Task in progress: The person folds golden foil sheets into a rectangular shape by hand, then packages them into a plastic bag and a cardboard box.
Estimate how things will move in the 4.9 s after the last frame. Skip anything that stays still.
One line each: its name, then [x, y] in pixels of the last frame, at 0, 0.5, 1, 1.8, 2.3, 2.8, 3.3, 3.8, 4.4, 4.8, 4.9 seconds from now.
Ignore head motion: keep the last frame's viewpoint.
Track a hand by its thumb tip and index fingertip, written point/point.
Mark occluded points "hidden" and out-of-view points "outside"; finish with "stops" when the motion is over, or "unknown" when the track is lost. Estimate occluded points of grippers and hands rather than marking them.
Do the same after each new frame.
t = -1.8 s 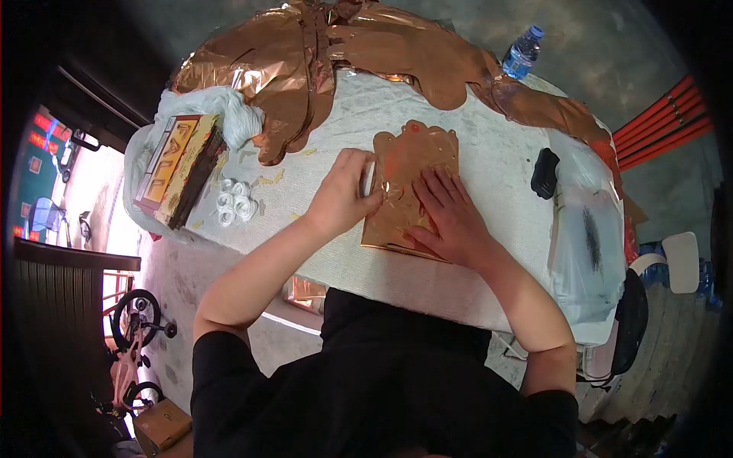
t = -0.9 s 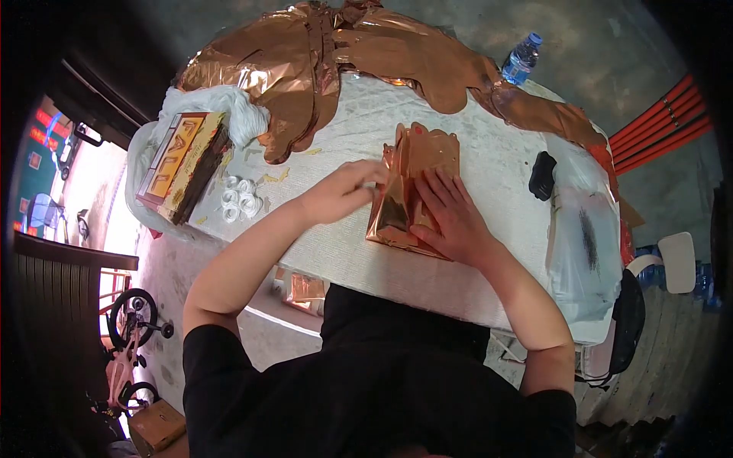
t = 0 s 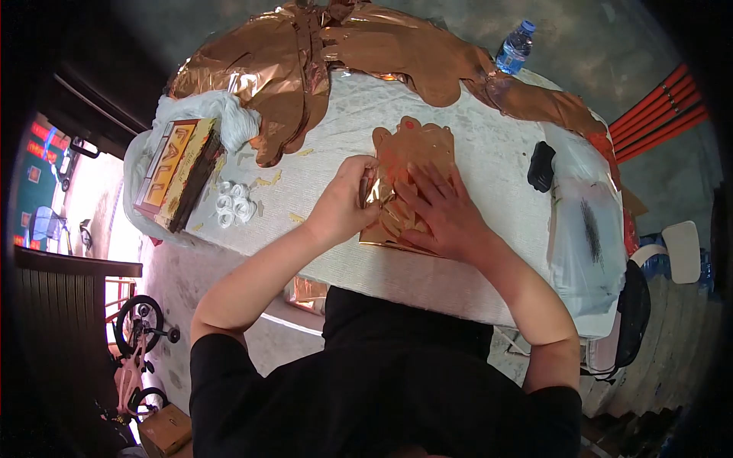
folded golden foil sheet: [409, 187] [408, 187] [409, 186] [411, 191] [406, 207] [409, 214] [408, 237] [411, 238] [402, 239] stops
left hand: [374, 204]/[375, 167] [371, 203]/[375, 162] [373, 173]/[363, 155] [383, 172]/[361, 170] [379, 182]/[368, 177] [375, 191]/[374, 189] [368, 218]/[381, 208] [376, 264]/[396, 235] [376, 265]/[395, 236] [347, 260]/[363, 237] [322, 221]/[340, 207]
right hand: [406, 233]/[404, 178] [394, 235]/[383, 189] [391, 238]/[385, 187] [423, 210]/[421, 189] [430, 184]/[430, 181] [434, 194]/[433, 184] [445, 223]/[445, 222] [464, 206]/[465, 201] [417, 246]/[419, 199] [408, 255]/[418, 199] [408, 256]/[418, 200]

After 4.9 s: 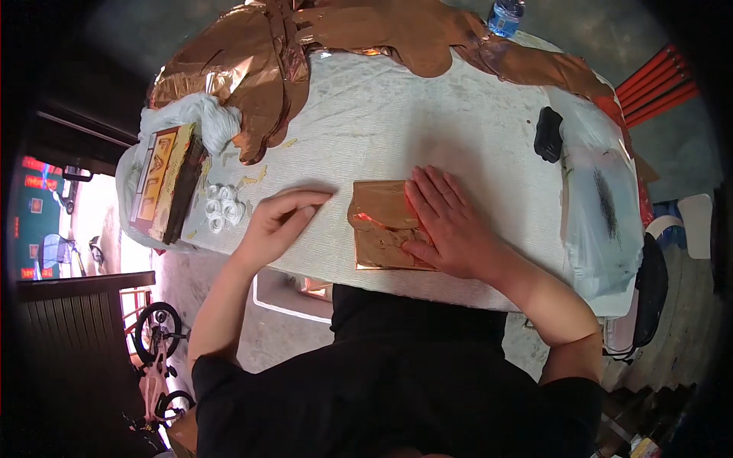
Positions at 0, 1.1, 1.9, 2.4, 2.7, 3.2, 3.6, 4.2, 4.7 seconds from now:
folded golden foil sheet: [399, 224] [414, 257] [447, 170] [458, 164] [456, 165] [457, 164] [453, 163] [474, 158] [471, 162]
printed cardboard backing card: [161, 176] [161, 176] [161, 176] [161, 176] [161, 176] [156, 175] [156, 178] [352, 148] [386, 225]
left hand: [311, 215]/[329, 199] [357, 264]/[378, 247] [410, 192]/[409, 201] [239, 177]/[238, 164] [175, 181]/[172, 191] [197, 137]/[183, 115] [167, 133]/[163, 130] [282, 90]/[291, 95] [370, 126]/[378, 141]
right hand: [407, 244]/[413, 182] [429, 261]/[413, 205] [470, 190]/[458, 170] [470, 189]/[474, 150] [472, 187]/[477, 149] [473, 186]/[479, 156] [467, 186]/[472, 157] [489, 185]/[480, 160] [489, 185]/[483, 161]

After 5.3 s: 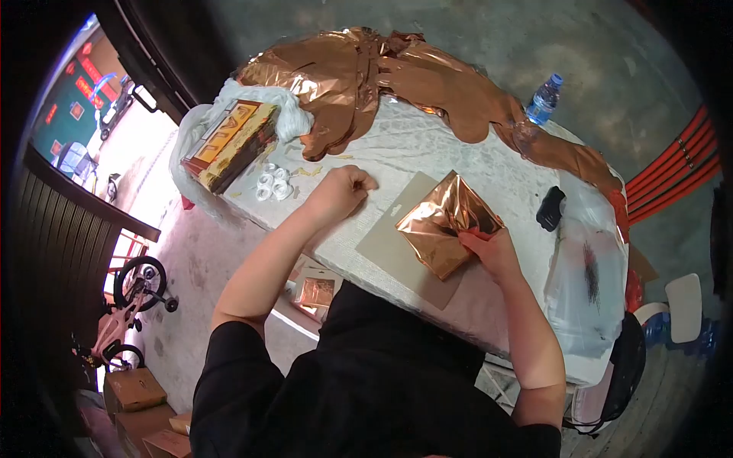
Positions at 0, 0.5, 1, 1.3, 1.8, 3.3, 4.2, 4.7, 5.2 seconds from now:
folded golden foil sheet: [449, 224] [449, 224] [449, 223] [493, 201] [493, 204] [447, 240] stops
small white ribbon coil: hidden hidden [262, 136] [419, 219] [435, 233] hidden hidden hidden hidden
left hand: [365, 200]/[372, 193] [263, 162]/[265, 160] [266, 136]/[268, 139] [414, 214]/[419, 207] [387, 254]/[398, 224] [434, 254]/[447, 228] [424, 273]/[442, 223] [437, 281]/[451, 262] [441, 274]/[450, 260]
right hand: [459, 234]/[461, 218] [461, 234]/[460, 224] [462, 235]/[461, 226] [502, 215]/[502, 202] [508, 213]/[509, 203] [447, 251]/[461, 211] stops

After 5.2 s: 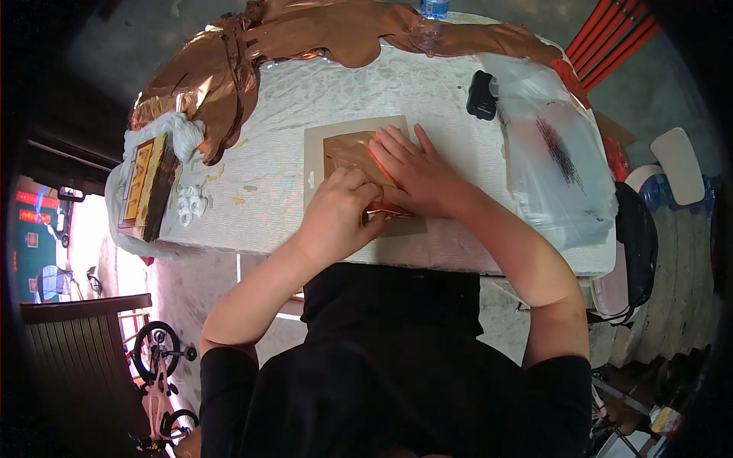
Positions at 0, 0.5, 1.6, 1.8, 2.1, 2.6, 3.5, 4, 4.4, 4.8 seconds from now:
left hand: [372, 215]/[374, 197] [366, 222]/[372, 201] [372, 213]/[371, 200] [374, 213]/[375, 201] [373, 220]/[378, 211] [342, 228]/[349, 219] [357, 224]/[363, 178] [368, 219]/[377, 193] [363, 217]/[375, 200] [364, 211]/[375, 199]
right hand: [380, 188]/[376, 142] [383, 187]/[375, 141] [381, 189]/[376, 141] [381, 189]/[376, 142] [385, 190]/[375, 142] [377, 205]/[375, 141] [383, 211]/[373, 142] [379, 210]/[376, 141] [381, 210]/[376, 140] [384, 206]/[375, 140]

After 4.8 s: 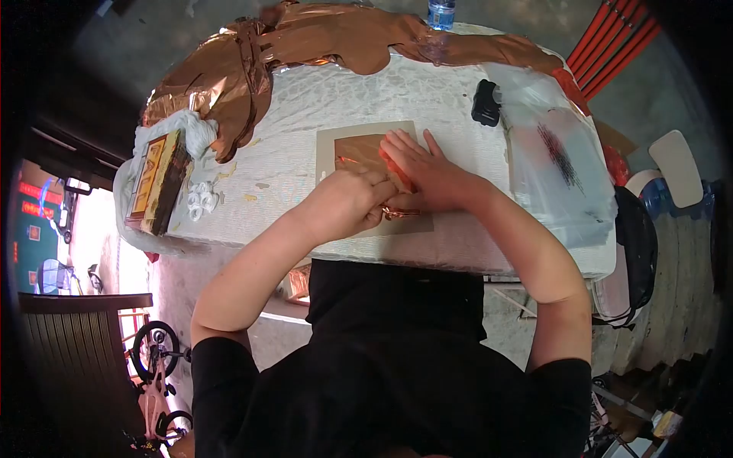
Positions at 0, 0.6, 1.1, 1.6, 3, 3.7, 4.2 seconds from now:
left hand: [375, 209]/[385, 198] [372, 212]/[374, 203] [375, 216]/[373, 206] [380, 208]/[380, 200] stops
right hand: [393, 206]/[386, 143] [399, 216]/[399, 202] [401, 215]/[402, 207] [409, 220]/[407, 218] [397, 214]/[397, 210] [407, 224]/[402, 216] [404, 235]/[398, 222]

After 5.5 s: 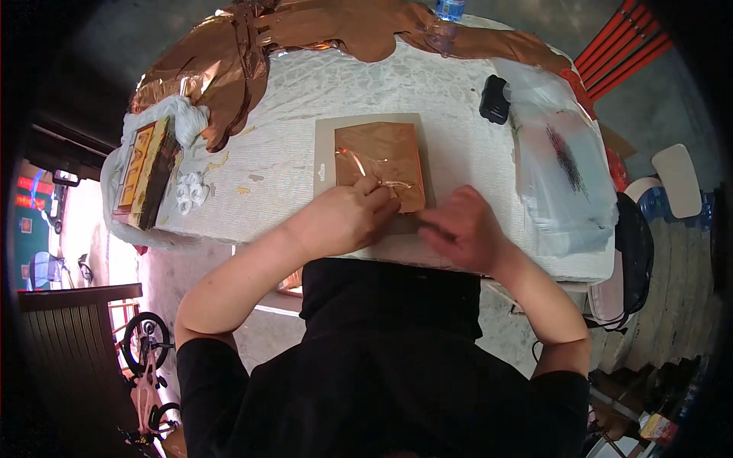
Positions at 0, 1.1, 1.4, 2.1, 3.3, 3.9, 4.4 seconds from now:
folded golden foil sheet: [378, 171] [378, 167] [382, 168] [377, 170] [405, 169] [433, 172] [433, 171]
printed cardboard backing card: [373, 175] [373, 175] [373, 175] [373, 175] [373, 175] [426, 175] [427, 175]
left hand: [378, 231]/[390, 208] [345, 214]/[350, 191] [378, 195]/[385, 146] [379, 207]/[385, 142] unknown
right hand: [427, 233]/[421, 214] [420, 244]/[411, 210] [421, 245]/[414, 210] [377, 190]/[386, 128] [427, 157]/[427, 124] [416, 182]/[432, 131] [411, 183]/[421, 138]

